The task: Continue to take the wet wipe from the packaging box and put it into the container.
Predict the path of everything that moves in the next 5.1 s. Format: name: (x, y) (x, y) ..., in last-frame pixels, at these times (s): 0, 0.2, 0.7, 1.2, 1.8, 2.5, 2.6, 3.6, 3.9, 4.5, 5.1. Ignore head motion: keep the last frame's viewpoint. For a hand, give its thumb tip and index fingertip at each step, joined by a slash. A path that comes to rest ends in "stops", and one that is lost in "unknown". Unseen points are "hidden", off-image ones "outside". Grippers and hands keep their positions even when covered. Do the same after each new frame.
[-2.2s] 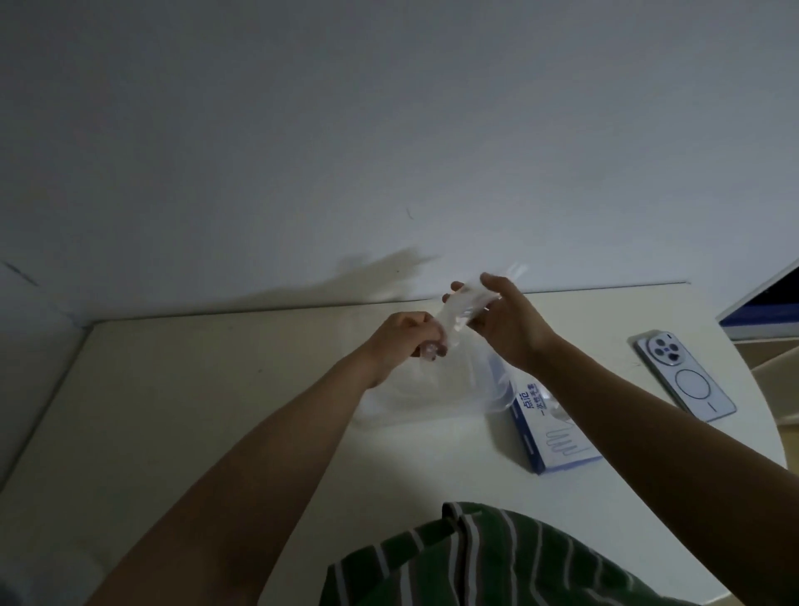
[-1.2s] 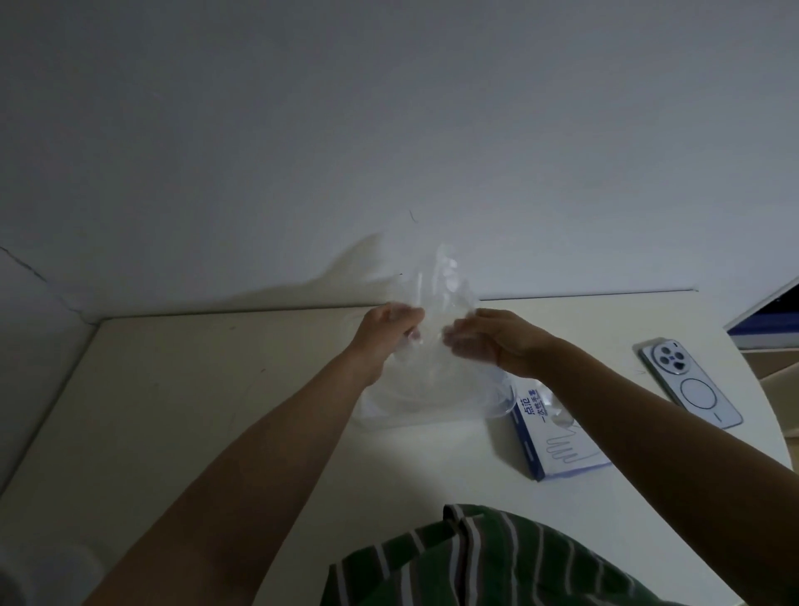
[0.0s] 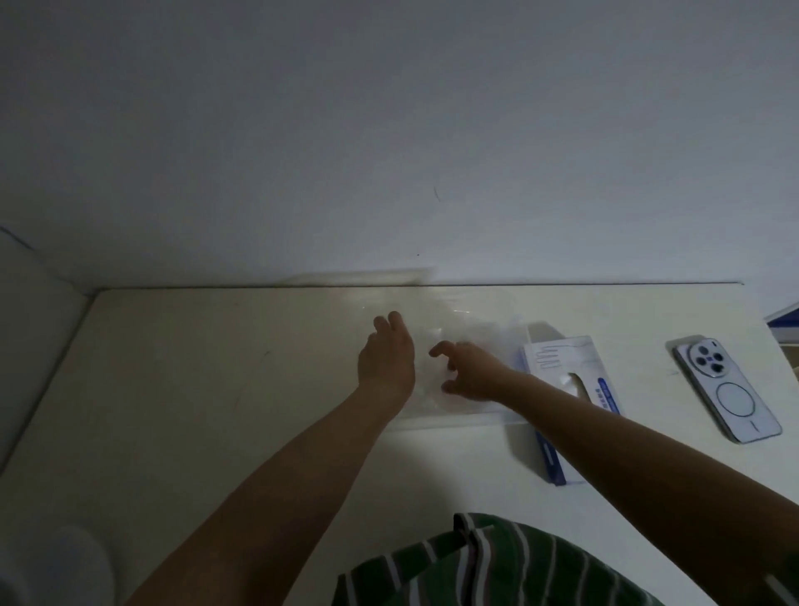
thin translucent wipe: (443, 366) (449, 366) (436, 370) (514, 384) (514, 384) (514, 384) (514, 384) (514, 384) (514, 384) hidden hidden
thin translucent wipe: hidden hidden hidden hidden hidden (613, 400) (609, 397) (622, 384) (657, 362) (650, 386) (465, 360)
left hand: (391, 352)/(392, 325) (410, 356)/(423, 348) (425, 420)/(396, 343) (475, 323)/(469, 323) (575, 408)/(566, 371) (579, 426)/(561, 368) (580, 427)/(562, 368) (592, 417)/(564, 351) (592, 419)/(561, 350) (594, 318)/(592, 325) (387, 306)/(379, 306)
right hand: (440, 386)/(430, 351) (440, 397)/(428, 349) (454, 401)/(450, 339) (530, 318)/(518, 320) (577, 406)/(579, 392) (604, 382)/(605, 384) (594, 387)/(599, 392) (610, 355)/(610, 373) (677, 328)/(650, 347) (668, 338)/(661, 354) (549, 279)/(533, 278)

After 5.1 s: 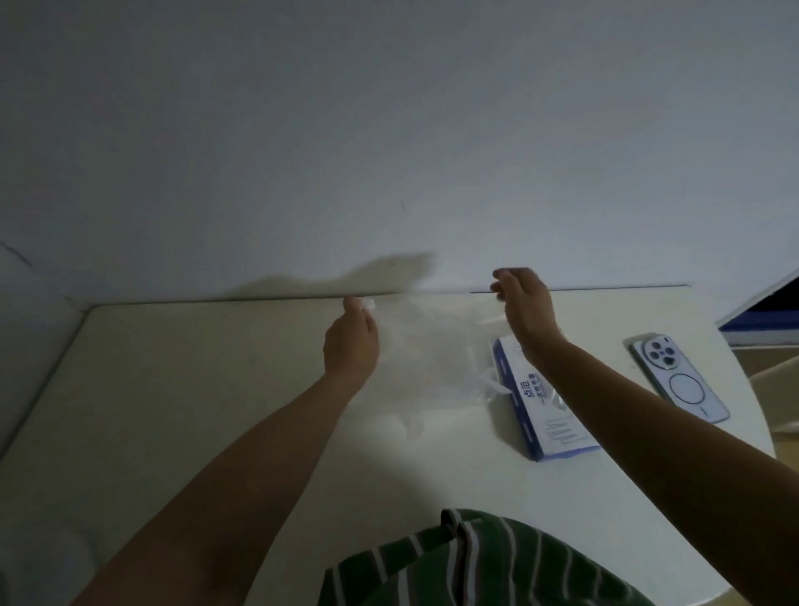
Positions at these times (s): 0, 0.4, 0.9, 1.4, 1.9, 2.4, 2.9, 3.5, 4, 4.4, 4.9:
thin translucent wipe: (431, 350) (403, 360) (408, 367) (414, 367) (414, 367) (414, 367) (414, 367) (414, 367) (414, 367) (414, 367) hidden
thin translucent wipe: hidden hidden hidden hidden hidden (551, 386) (557, 383) (569, 378) (589, 367) (631, 361) (583, 356)
left hand: (363, 307)/(356, 309) (366, 344)/(361, 324) (387, 389)/(382, 342) (392, 371)/(384, 355) (567, 358)/(558, 338) (541, 402)/(528, 348) (543, 410)/(529, 356) (542, 408)/(528, 352) (546, 412)/(529, 354) (543, 405)/(530, 361) (574, 316)/(568, 328)
right hand: (505, 278)/(492, 279) (409, 368)/(405, 345) (418, 386)/(417, 336) (418, 362)/(414, 341) (554, 373)/(558, 368) (551, 381)/(551, 384) (562, 383)/(567, 393) (564, 371)/(582, 378) (605, 346)/(623, 361) (660, 328)/(648, 342) (582, 348)/(589, 343)

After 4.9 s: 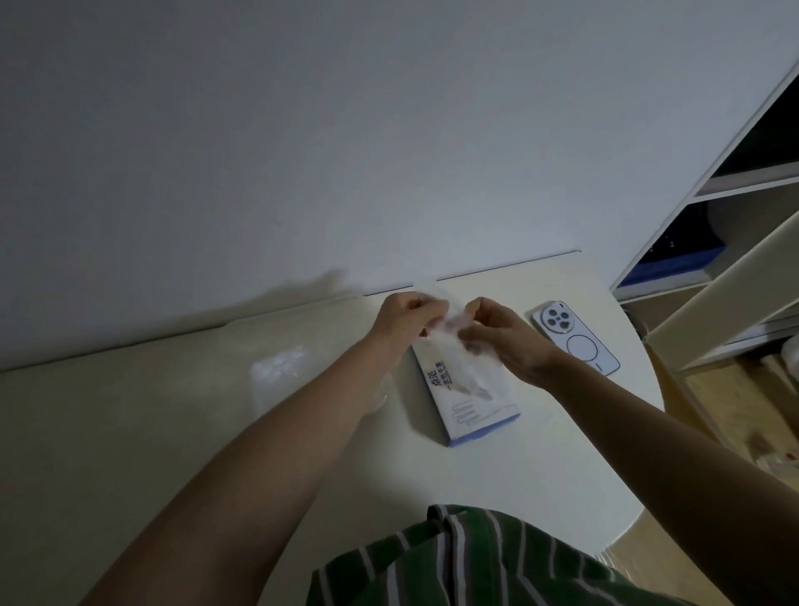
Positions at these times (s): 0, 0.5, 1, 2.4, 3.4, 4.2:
thin translucent wipe: (457, 340) (394, 352) (332, 367) (317, 382) (303, 384) (303, 384)
thin translucent wipe: hidden hidden hidden (477, 368) (467, 360) (470, 321)
left hand: (449, 303)/(445, 315) (354, 334)/(371, 302) (318, 306)/(319, 336) (304, 423)/(275, 360) (455, 368)/(448, 342) (457, 354)/(446, 341)
right hand: (458, 332)/(465, 326) (399, 307)/(388, 323) (338, 312)/(344, 299) (343, 401)/(329, 354) (468, 366)/(475, 358) (505, 309)/(488, 324)

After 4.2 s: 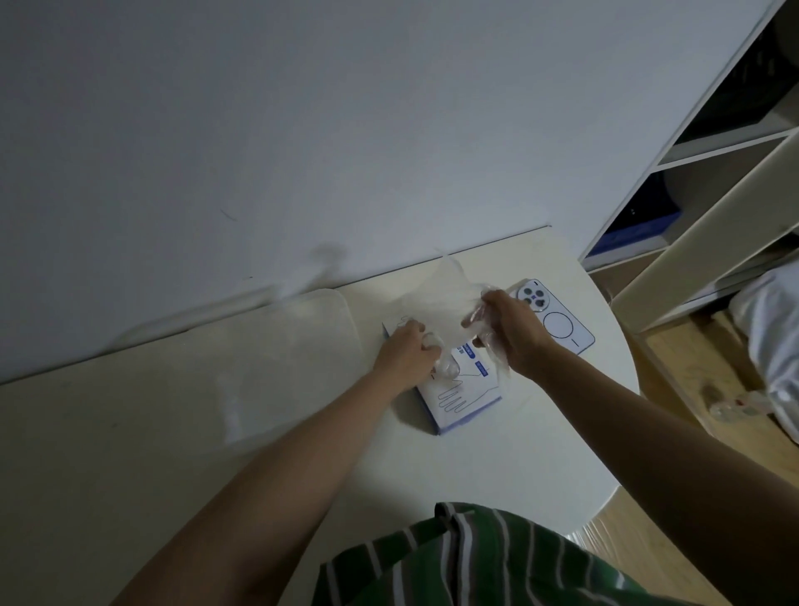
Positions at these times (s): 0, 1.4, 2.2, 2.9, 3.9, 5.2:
thin translucent wipe: (449, 310) (290, 375) (296, 384) (283, 389) (283, 389) hidden
thin translucent wipe: hidden hidden hidden (444, 356) (447, 324) (294, 356)
left hand: (438, 345)/(426, 331) (247, 360)/(244, 351) (307, 427)/(278, 364) (428, 338)/(419, 320) (441, 379)/(414, 329) (263, 325)/(255, 334)
right hand: (485, 295)/(468, 312) (304, 401)/(300, 360) (309, 413)/(312, 354) (431, 348)/(452, 339) (456, 305)/(451, 331) (310, 322)/(317, 326)

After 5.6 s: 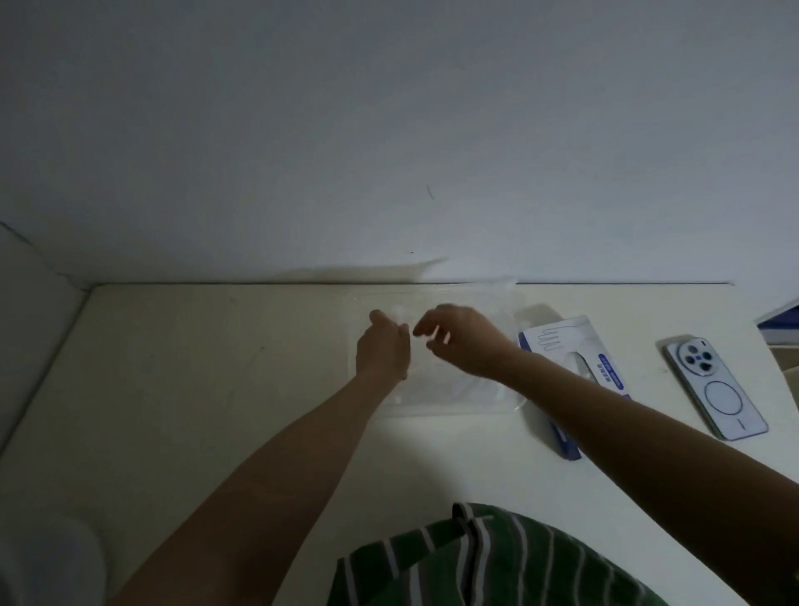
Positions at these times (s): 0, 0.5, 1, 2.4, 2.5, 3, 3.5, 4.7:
thin translucent wipe: (443, 360) (450, 353) (425, 364) (423, 367) (423, 367) (423, 367) hidden hidden
thin translucent wipe: hidden hidden hidden (605, 389) (613, 377) (645, 347) (593, 343) (430, 355)
left hand: (400, 321)/(387, 327) (418, 373)/(403, 343) (403, 403)/(396, 332) (571, 397)/(559, 350) (570, 398)/(560, 347) (569, 395)/(561, 352) (565, 300)/(561, 312) (403, 321)/(395, 326)
right hand: (428, 337)/(414, 328) (424, 378)/(413, 365) (442, 399)/(440, 336) (585, 374)/(586, 376) (596, 354)/(596, 355) (650, 311)/(636, 319) (586, 328)/(575, 342) (429, 292)/(421, 287)

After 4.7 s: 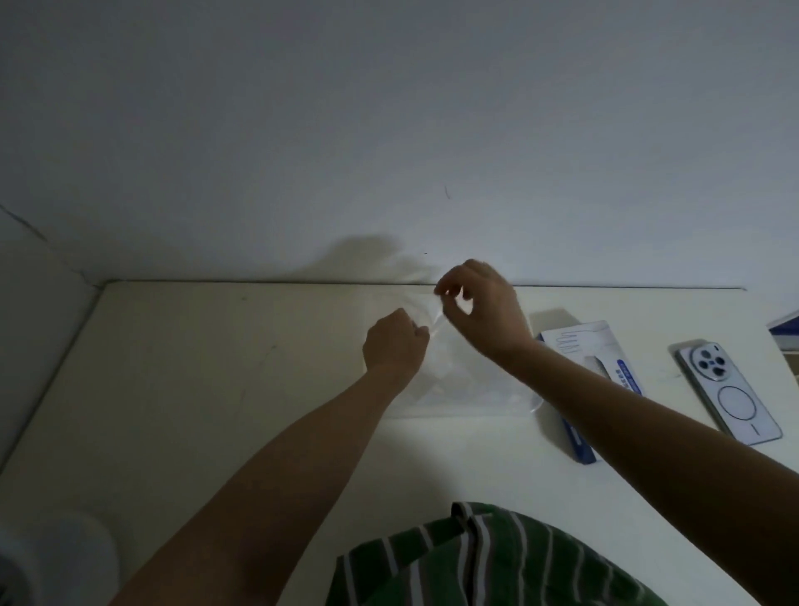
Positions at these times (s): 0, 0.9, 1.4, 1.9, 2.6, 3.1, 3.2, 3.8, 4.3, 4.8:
thin translucent wipe: (449, 356) (436, 360) (465, 370) stops
thin translucent wipe: hidden hidden hidden hidden (600, 391) (613, 366) (613, 370) (621, 370) (678, 329) (614, 339)
left hand: (418, 321)/(409, 326) (412, 389)/(390, 330) (422, 338)/(418, 323) (619, 379)/(608, 353) (589, 415)/(576, 362) (584, 416)/(575, 365) (584, 416)/(574, 364) (581, 415)/(572, 362) (580, 410)/(569, 352) (580, 274)/(601, 271)
right hand: (447, 293)/(439, 288) (447, 397)/(444, 328) (471, 326)/(461, 318) (606, 385)/(601, 382) (604, 375)/(604, 378) (610, 370)/(626, 377) (622, 372)/(642, 384) (657, 353)/(651, 356) (771, 317)/(765, 330) (649, 334)/(654, 333)

